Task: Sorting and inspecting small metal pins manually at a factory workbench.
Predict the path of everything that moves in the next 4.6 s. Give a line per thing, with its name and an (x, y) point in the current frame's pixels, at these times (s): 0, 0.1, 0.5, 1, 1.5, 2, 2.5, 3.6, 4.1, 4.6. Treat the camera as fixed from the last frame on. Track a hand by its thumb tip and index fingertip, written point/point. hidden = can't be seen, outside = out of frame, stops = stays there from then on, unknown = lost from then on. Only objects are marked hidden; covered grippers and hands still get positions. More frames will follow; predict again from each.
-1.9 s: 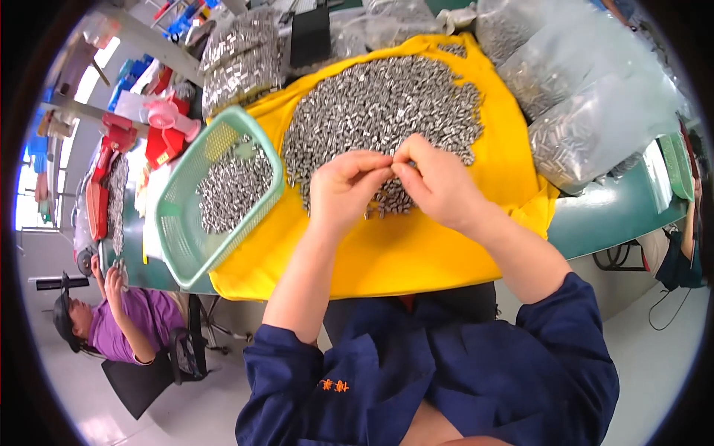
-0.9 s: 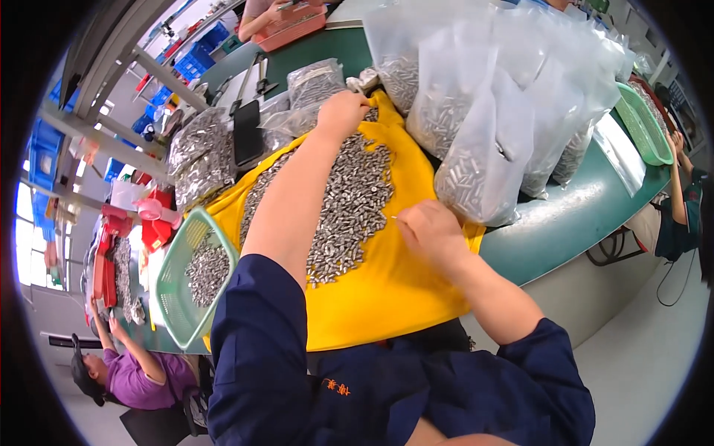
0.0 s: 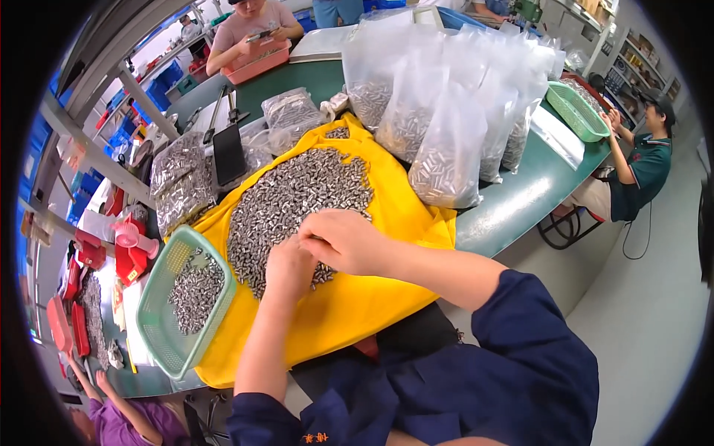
thin metal pin gauge: (331, 222) (326, 222) (306, 226) (310, 234) (308, 240) (308, 231) (309, 237) (311, 211) (310, 224) (309, 238)
left hand: (307, 256)/(307, 256) (307, 254)/(308, 249) (301, 243)/(302, 233) (301, 244)/(304, 234) (308, 246)/(307, 237) (291, 241)/(293, 233) (301, 244)/(301, 235) (308, 264)/(305, 252) (305, 247)/(305, 235) (306, 247)/(303, 239)
right hand: (308, 246)/(309, 240) (288, 247)/(288, 241) (311, 227)/(313, 223) (312, 234)/(315, 232) (312, 240)/(316, 236) (312, 231)/(314, 228) (314, 235)/(317, 234) (314, 213)/(317, 212) (313, 223)/(316, 221) (312, 237)/(314, 233)

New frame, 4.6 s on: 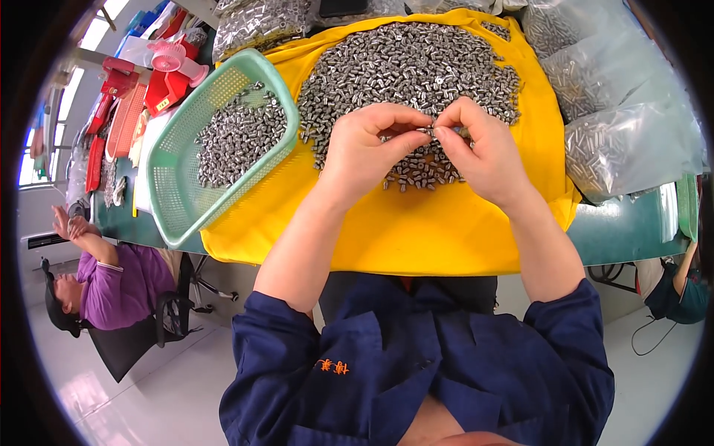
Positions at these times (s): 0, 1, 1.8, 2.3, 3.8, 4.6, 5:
thin metal pin gauge: (435, 129) (432, 124) (433, 128) (432, 126) (431, 127) (504, 121) (517, 123)
left hand: (421, 137)/(422, 125) (409, 121)/(418, 112) (420, 132)/(423, 122) (420, 129)/(423, 121) (419, 132)/(423, 123) outside outside
right hand: (442, 130)/(445, 127) (441, 128)/(444, 125) (441, 133)/(446, 132) (440, 129)/(444, 127) (435, 134)/(443, 132) (507, 128)/(510, 129) (519, 131)/(522, 130)

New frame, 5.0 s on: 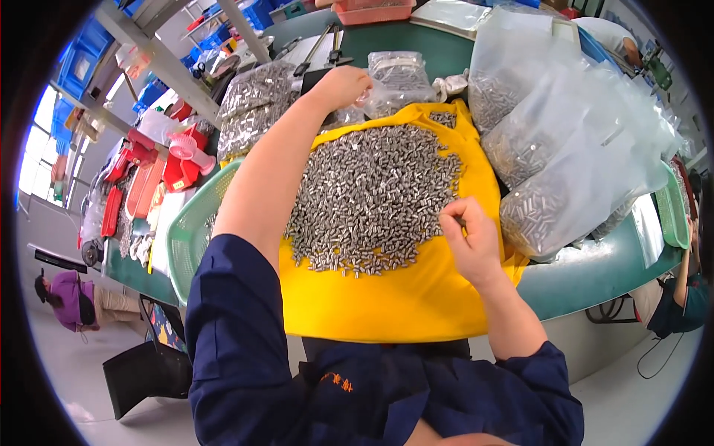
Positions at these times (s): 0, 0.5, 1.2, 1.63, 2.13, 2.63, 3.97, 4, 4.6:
thin metal pin gauge: (441, 214) (435, 215) (405, 223) (383, 216) (375, 230) stops
small metal pin: hidden hidden hidden (370, 212) (370, 225) (377, 232) stops
left hand: (368, 87)/(365, 90) (374, 92)/(376, 85) (368, 225)/(372, 219) (364, 218)/(366, 213) (362, 221)/(366, 223) (372, 233)/(376, 224) stops
right hand: (442, 220)/(446, 219) (439, 220)/(440, 217) (409, 226)/(412, 222) (386, 218)/(389, 216) (380, 231)/(380, 226) stops

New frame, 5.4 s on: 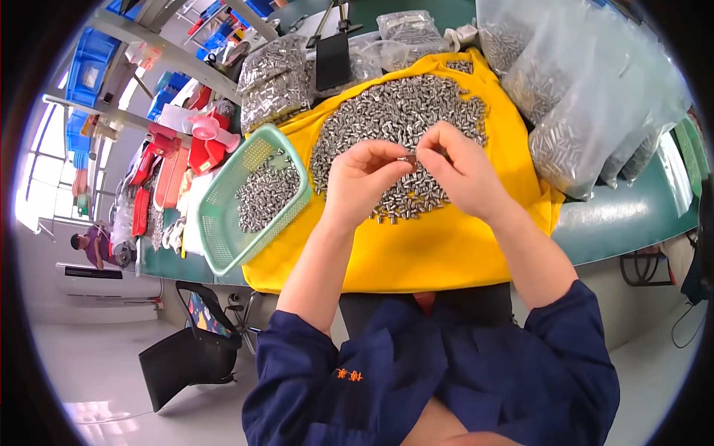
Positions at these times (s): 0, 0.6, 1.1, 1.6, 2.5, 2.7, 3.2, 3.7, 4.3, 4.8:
thin metal pin gauge: (416, 155) (413, 163) (419, 149) (472, 122) (445, 170) (442, 172) (445, 157) (404, 156) (402, 170) (408, 162)
left hand: (402, 166)/(401, 153) (401, 171)/(400, 160) (408, 158)/(409, 149) (366, 123)/(368, 116) (387, 50)/(389, 45) (386, 49)/(386, 43) (398, 162)/(399, 156) (388, 165)/(392, 156) (396, 173)/(402, 164) (386, 170)/(389, 159)
right hand: (424, 153)/(427, 154) (419, 166)/(423, 165) (422, 153)/(427, 149) (478, 132)/(479, 133) (450, 175)/(451, 170) (448, 177)/(449, 172) (450, 161)/(451, 159) (408, 158)/(411, 156) (408, 171)/(412, 170) (413, 164)/(418, 162)

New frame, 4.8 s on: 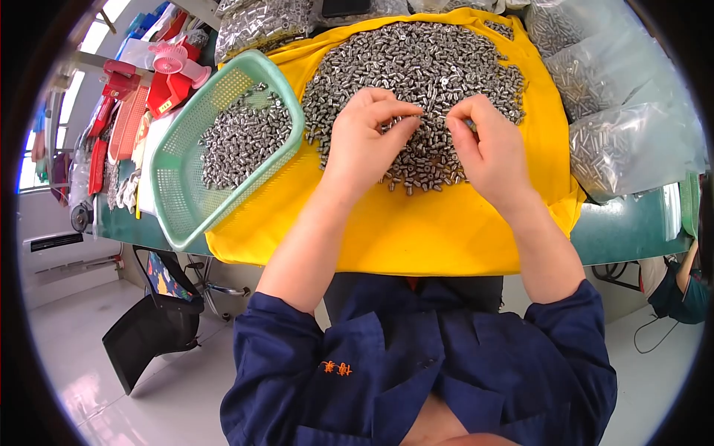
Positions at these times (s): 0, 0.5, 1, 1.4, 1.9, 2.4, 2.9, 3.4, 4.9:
thin metal pin gauge: (446, 118) (440, 125) (438, 128) (441, 122) (444, 132) (442, 127) (438, 133) (438, 135) (509, 134)
small metal pin: (421, 115) (431, 123) (431, 128) (432, 122) (436, 131) (433, 126) (423, 126) (432, 132) hidden
left hand: (408, 122)/(414, 109) (416, 125)/(427, 113) (423, 129)/(432, 118) (421, 124)/(427, 115) (428, 131)/(430, 121) (428, 130)/(432, 120) (407, 125)/(413, 120) (420, 129)/(424, 126) outside
right hand: (452, 122)/(458, 122) (447, 126)/(448, 123) (445, 133)/(450, 129) (446, 126)/(450, 122) (451, 134)/(454, 133) (449, 130)/(452, 130) (446, 136)/(449, 134) (447, 140)/(454, 140) (513, 143)/(516, 140)

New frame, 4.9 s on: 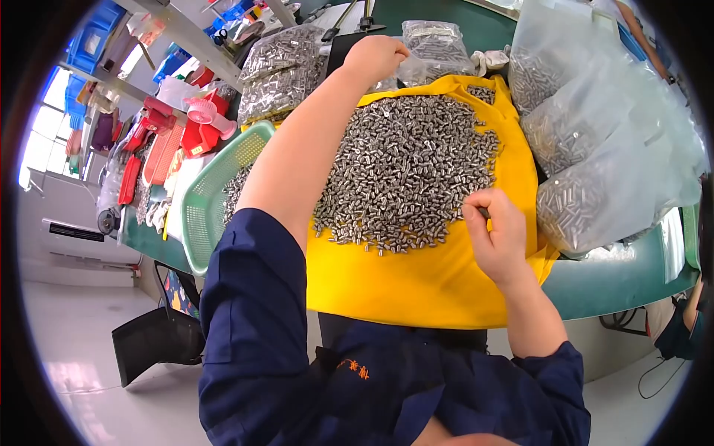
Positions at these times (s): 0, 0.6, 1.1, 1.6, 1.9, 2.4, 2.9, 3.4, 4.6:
thin metal pin gauge: (463, 203) (464, 189) (430, 183) (415, 197) (410, 201) (408, 202) (411, 193) (406, 197) (436, 173)
left hand: (405, 57)/(404, 54) (411, 181)/(410, 162) (419, 200)/(419, 193) (403, 203)/(404, 191) (401, 206)/(402, 194) (400, 205)/(401, 196) (387, 183)/(400, 180) (393, 186)/(401, 191) (324, 197)/(324, 177)
right hand: (466, 210)/(469, 207) (468, 190)/(468, 188) (434, 184)/(432, 183) (417, 199)/(421, 196) (413, 205)/(417, 202) (411, 206)/(418, 203) (416, 197)/(420, 193) (411, 200)/(415, 197) (437, 175)/(440, 175)

